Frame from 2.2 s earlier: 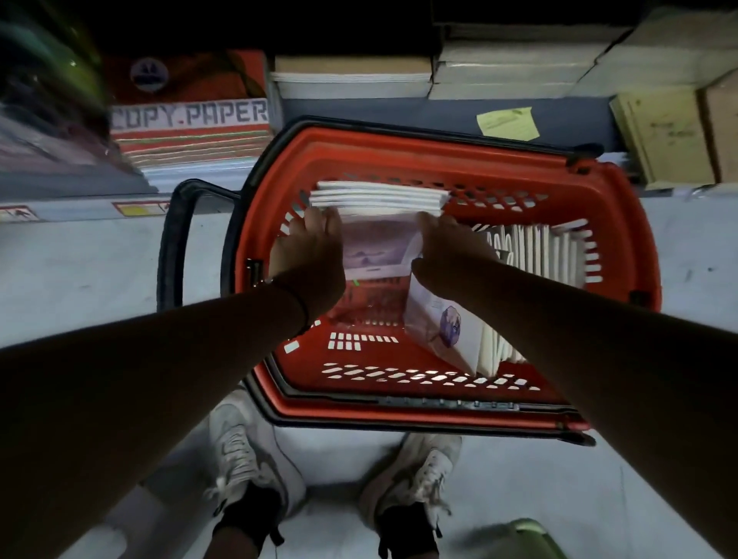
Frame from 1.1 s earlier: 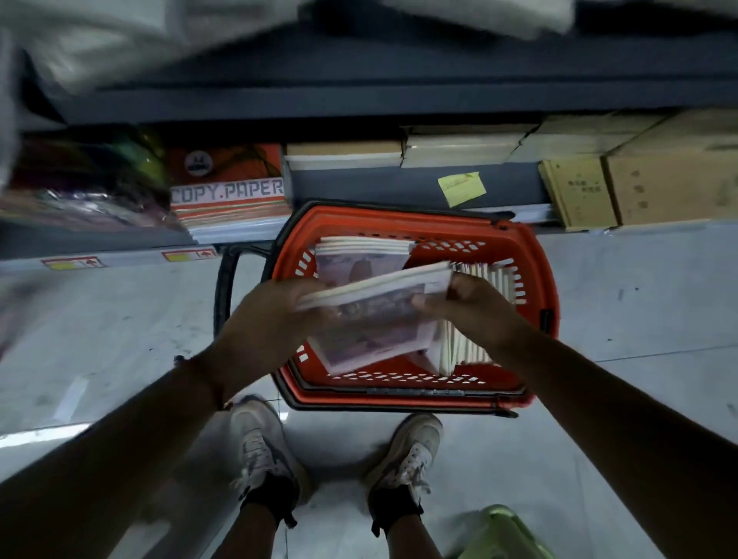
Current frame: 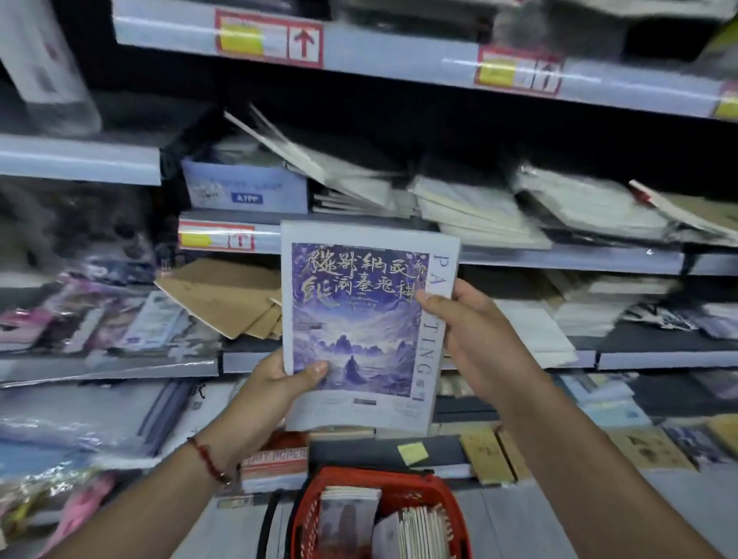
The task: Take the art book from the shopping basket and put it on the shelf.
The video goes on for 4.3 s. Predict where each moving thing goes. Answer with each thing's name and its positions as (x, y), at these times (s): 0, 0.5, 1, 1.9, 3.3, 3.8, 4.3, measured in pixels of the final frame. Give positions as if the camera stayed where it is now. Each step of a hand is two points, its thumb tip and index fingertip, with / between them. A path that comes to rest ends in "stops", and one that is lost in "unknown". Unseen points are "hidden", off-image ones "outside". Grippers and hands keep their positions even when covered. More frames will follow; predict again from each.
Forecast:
purple illustrated art book: (363, 328) (375, 176) outside outside hidden hidden hidden
left hand: (325, 370)/(333, 359) (327, 214)/(328, 209) (338, 28)/(335, 2) outside (340, 386)/(342, 379) unknown
right hand: (417, 294)/(405, 281) (430, 228)/(427, 187) outside outside (381, 384)/(377, 365) (381, 511)/(389, 502) (367, 523)/(372, 516)

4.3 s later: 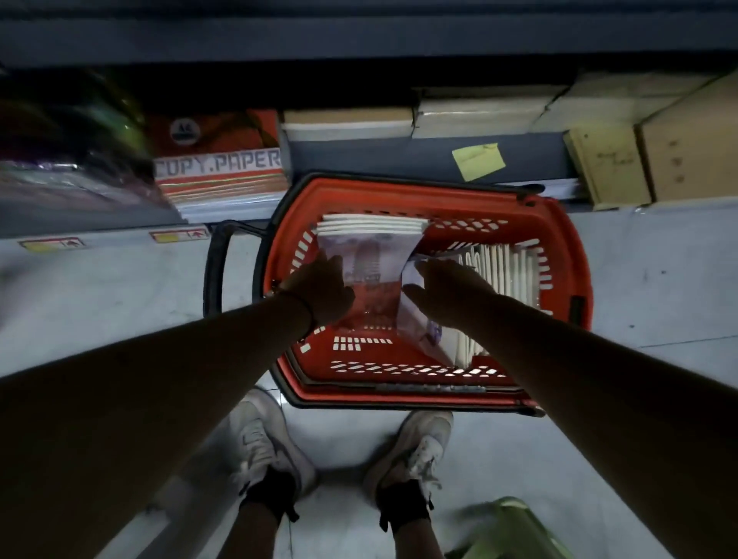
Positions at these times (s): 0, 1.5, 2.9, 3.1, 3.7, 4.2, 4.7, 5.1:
blue twin-pagoda notebook: (367, 258) (381, 309) hidden hidden hidden hidden hidden hidden
left hand: (347, 289)/(340, 257) (346, 311)/(355, 305) unknown
right hand: (408, 283)/(416, 269) (410, 294)/(407, 290) unknown

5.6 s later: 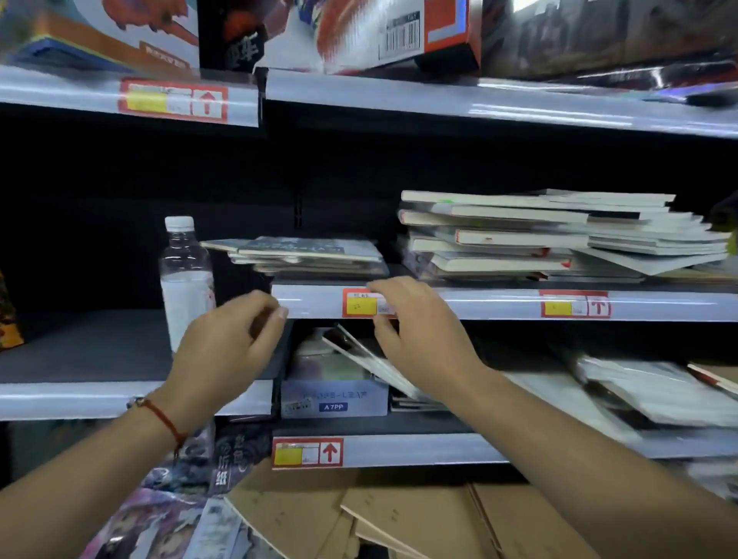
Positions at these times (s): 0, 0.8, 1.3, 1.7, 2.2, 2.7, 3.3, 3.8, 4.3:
blue twin-pagoda notebook: outside outside outside outside outside outside outside outside (420, 499)
right hand: (381, 313)/(366, 283) outside outside outside outside outside outside outside (498, 472)/(483, 446)

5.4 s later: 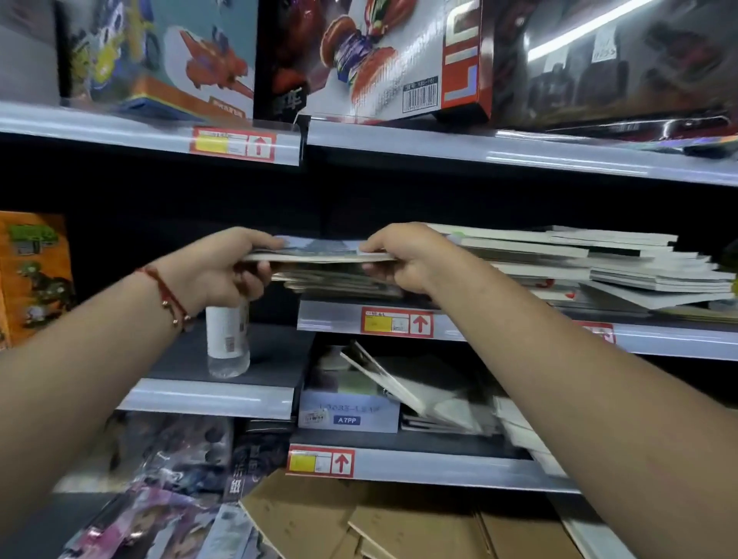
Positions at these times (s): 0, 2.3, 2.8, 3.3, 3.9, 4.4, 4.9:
notebook with gold-topped tower cover: outside outside outside outside outside outside (446, 502)
left hand: (284, 248)/(285, 253) outside outside outside outside outside outside/(416, 529)
right hand: (363, 254)/(365, 252) outside outside outside outside outside (520, 511)/(506, 480)

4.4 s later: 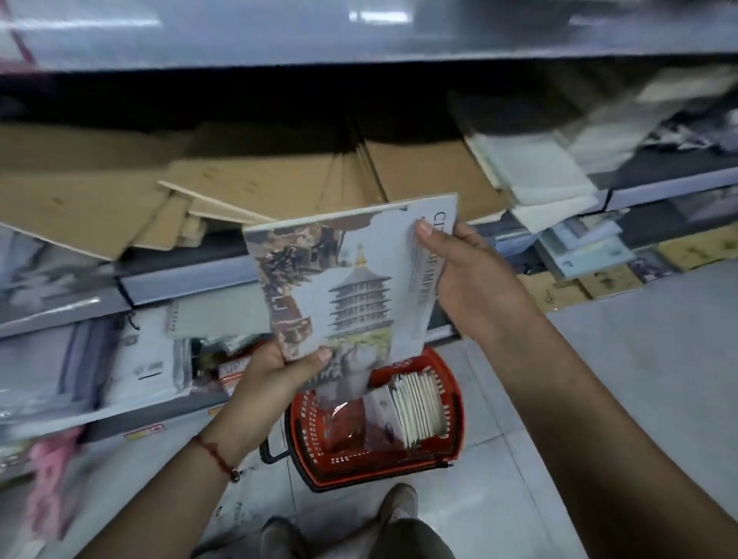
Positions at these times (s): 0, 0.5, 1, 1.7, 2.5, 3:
notebook with gold-topped tower cover: (352, 290) (192, 9) hidden hidden hidden hidden
left hand: (327, 352)/(329, 337) (176, 171)/(165, 122) unknown
right hand: (417, 230)/(409, 222) outside unknown

